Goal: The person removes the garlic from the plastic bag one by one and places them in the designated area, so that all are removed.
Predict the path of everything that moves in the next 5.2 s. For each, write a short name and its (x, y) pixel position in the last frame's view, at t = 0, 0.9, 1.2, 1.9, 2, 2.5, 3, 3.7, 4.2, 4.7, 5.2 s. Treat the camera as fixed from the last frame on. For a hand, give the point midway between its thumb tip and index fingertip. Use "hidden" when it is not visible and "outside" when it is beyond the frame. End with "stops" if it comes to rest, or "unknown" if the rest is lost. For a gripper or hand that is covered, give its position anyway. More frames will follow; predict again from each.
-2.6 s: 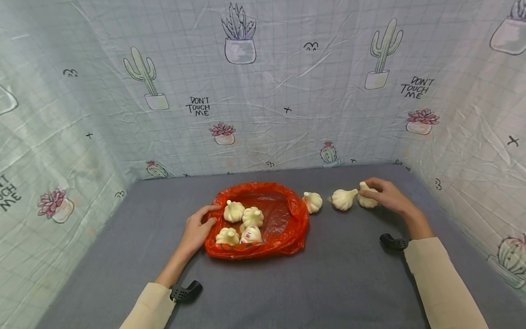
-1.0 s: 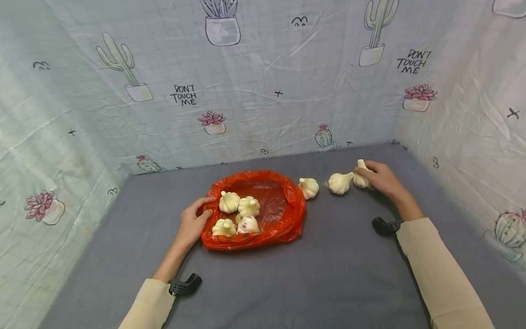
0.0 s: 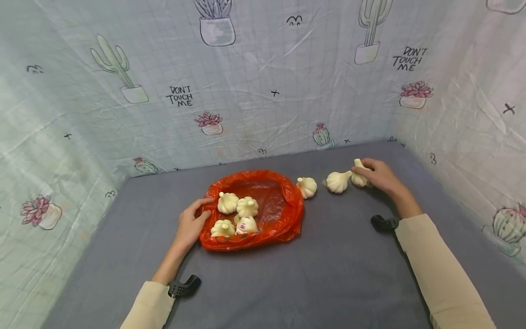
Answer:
white ribbed garlic bulb: (247, 207) (247, 207) (247, 207) (247, 207) (247, 207) (247, 207) (247, 207) (247, 210) (250, 206) (251, 196) (267, 188)
right hand: (355, 170) (354, 165) (358, 152) (334, 146) (326, 150) (267, 170) (240, 198) (241, 217) (242, 212) (239, 200) (254, 190)

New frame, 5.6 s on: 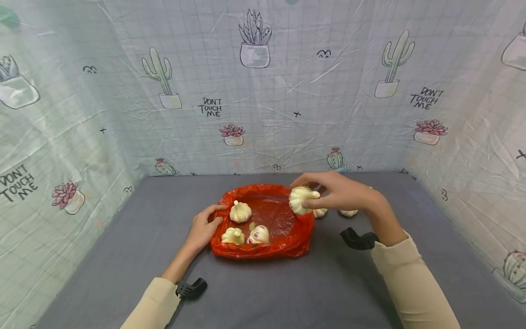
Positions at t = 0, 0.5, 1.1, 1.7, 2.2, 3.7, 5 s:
white ribbed garlic bulb: (302, 200) (319, 199) (327, 200) (318, 212) (309, 217) (337, 204) (332, 224)
right hand: (294, 198) (313, 197) (322, 197) (311, 209) (302, 217) (329, 201) (327, 221)

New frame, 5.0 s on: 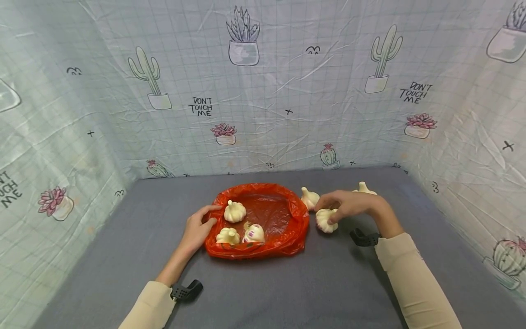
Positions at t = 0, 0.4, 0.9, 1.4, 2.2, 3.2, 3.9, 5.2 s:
right hand: (321, 218) (321, 222) (320, 220) (318, 211) (307, 201) (316, 198) (314, 197) (248, 224)

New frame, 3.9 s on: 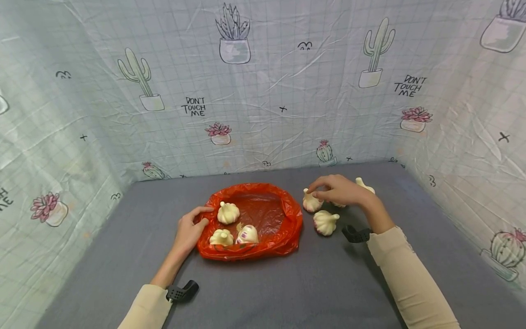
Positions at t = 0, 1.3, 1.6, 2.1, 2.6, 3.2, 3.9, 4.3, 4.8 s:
purple-streaked garlic bulb: (247, 235) (247, 235) (247, 235) (244, 237) (244, 236) (251, 222) (265, 212) (280, 214) (297, 209)
right hand: (309, 195) (243, 224) (242, 229) (240, 237) (238, 236) (246, 221) (262, 208) (277, 209) (293, 205)

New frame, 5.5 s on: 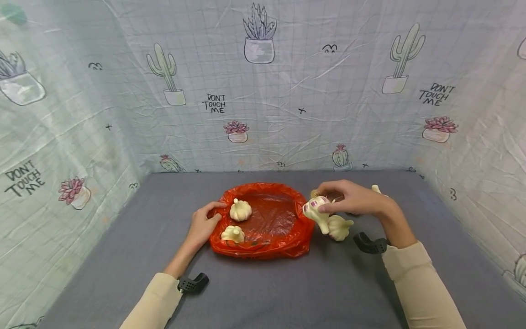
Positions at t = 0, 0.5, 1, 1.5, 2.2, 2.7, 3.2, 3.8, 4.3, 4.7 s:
purple-streaked garlic bulb: (316, 211) (321, 213) (318, 213) (314, 220) stops
right hand: (316, 207) (321, 209) (319, 210) (312, 215) stops

